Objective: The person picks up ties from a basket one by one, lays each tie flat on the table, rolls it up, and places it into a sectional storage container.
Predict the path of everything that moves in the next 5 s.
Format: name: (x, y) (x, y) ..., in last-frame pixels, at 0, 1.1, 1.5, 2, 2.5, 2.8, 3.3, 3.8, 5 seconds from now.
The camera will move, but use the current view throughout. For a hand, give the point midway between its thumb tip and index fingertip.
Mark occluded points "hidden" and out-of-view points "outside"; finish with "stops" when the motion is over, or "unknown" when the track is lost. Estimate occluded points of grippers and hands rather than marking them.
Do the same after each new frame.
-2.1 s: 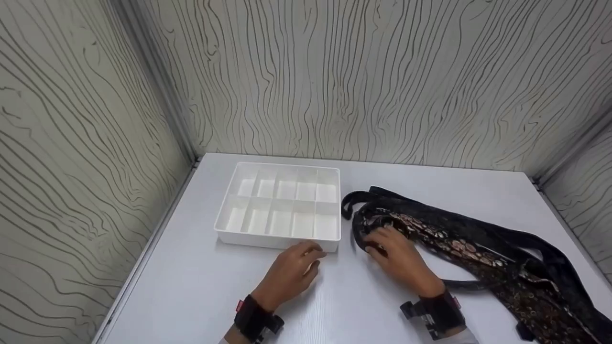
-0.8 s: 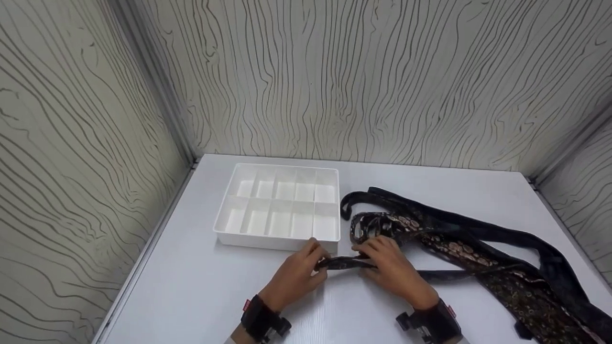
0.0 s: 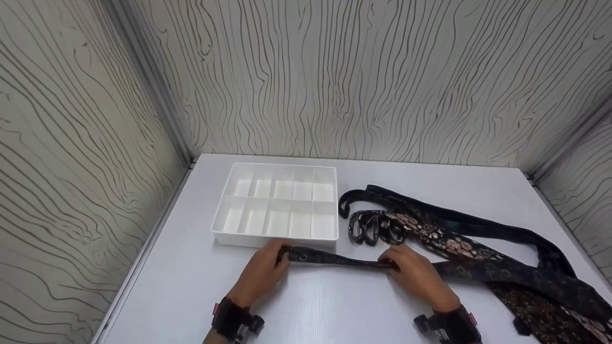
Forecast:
dark gray patterned necktie: (449, 269) (409, 270) (405, 270) (400, 270) (392, 256) (382, 261) (362, 280) (357, 280) (354, 279)
left hand: (298, 258) (266, 257) (265, 256) (258, 254) (254, 255) (250, 251) (233, 250) (222, 251) (213, 259)
right hand: (390, 274) (440, 280) (454, 280) (459, 285) (469, 274) (457, 277) (447, 296) (453, 304) (468, 297)

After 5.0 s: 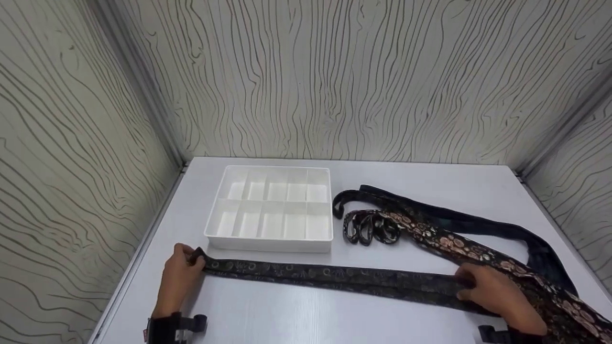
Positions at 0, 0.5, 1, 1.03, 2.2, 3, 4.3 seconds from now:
dark gray patterned necktie: (349, 279) (351, 278) (354, 279) (354, 279) (363, 280) (388, 280) (372, 281)
left hand: (207, 264) (221, 264) (225, 268) (225, 268) (247, 267) (256, 282) (261, 284)
right hand: (461, 293) (439, 295) (416, 289) (415, 290) (393, 295) (347, 300) (276, 299)

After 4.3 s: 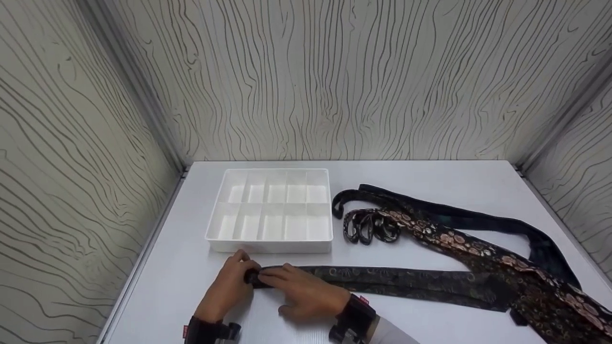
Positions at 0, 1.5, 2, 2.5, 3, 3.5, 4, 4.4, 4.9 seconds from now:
dark gray patterned necktie: (373, 280) (381, 281) stops
left hand: (263, 286) (278, 291) (287, 288) (292, 291) (297, 293) (300, 293) (302, 293) stops
right hand: (278, 301) (285, 288) (290, 290) (294, 292) (299, 296) (303, 294) (302, 294) (306, 296) (309, 297)

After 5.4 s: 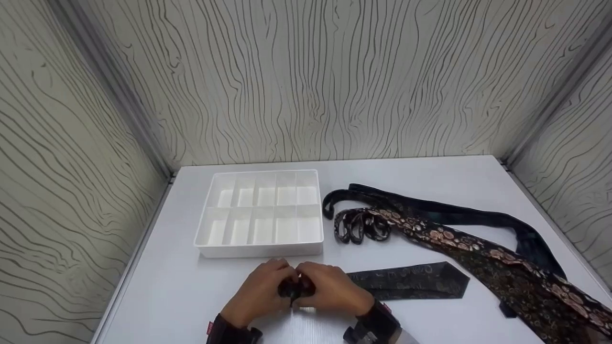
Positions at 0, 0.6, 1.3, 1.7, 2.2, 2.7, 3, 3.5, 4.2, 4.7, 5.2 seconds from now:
dark gray patterned necktie: (375, 284) (372, 283) (372, 283) (371, 283) (370, 283) (369, 282) (369, 282) (366, 282) (367, 283) (363, 279) (364, 278)
left hand: (304, 299) (305, 300) (303, 300) (305, 303) (304, 295) (307, 298) (310, 301) (311, 303) (317, 306) stops
right hand: (302, 301) (307, 303) (311, 303) (311, 303) (314, 297) (309, 302) (312, 301) (313, 302) (319, 305) stops

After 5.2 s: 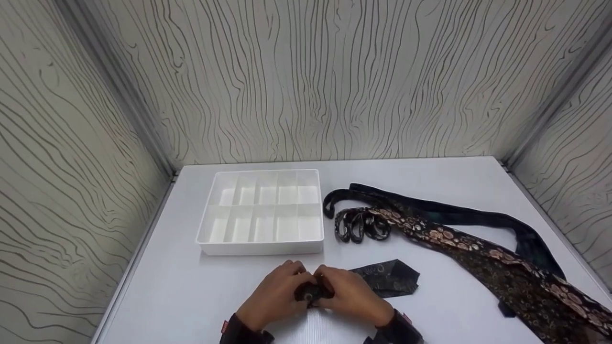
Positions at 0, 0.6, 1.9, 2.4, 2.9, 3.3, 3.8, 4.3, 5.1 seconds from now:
dark gray patterned necktie: (363, 276) (314, 293) (318, 294) (321, 292) (322, 292) (322, 294) (320, 296) (315, 288) (311, 273)
left hand: (320, 302) (323, 304) (326, 302) (331, 302) (331, 300) (329, 305) (327, 291) (326, 284) (323, 282)
right hand: (322, 301) (323, 302) (330, 300) (331, 299) (331, 299) (329, 301) (334, 303) (328, 291) (326, 274)

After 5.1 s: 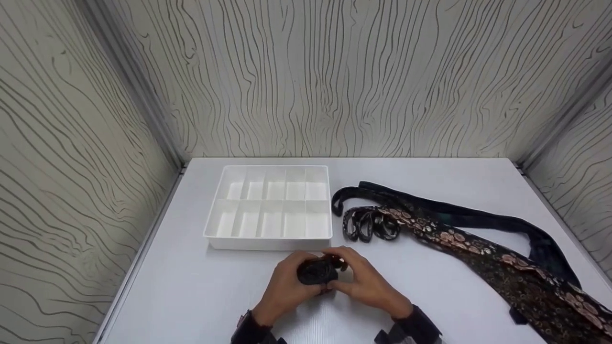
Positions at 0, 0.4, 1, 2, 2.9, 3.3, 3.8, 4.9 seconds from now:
dark gray patterned necktie: (318, 271) (284, 234) (271, 208) (273, 212) (274, 214) (273, 216) (272, 218) (268, 222)
left hand: (330, 280) (293, 243) (278, 215) (281, 223) (284, 223) (280, 224) (283, 224) (315, 266)
right hand: (333, 273) (340, 236) (336, 228) (336, 230) (336, 231) (335, 230) (335, 230) (374, 241)

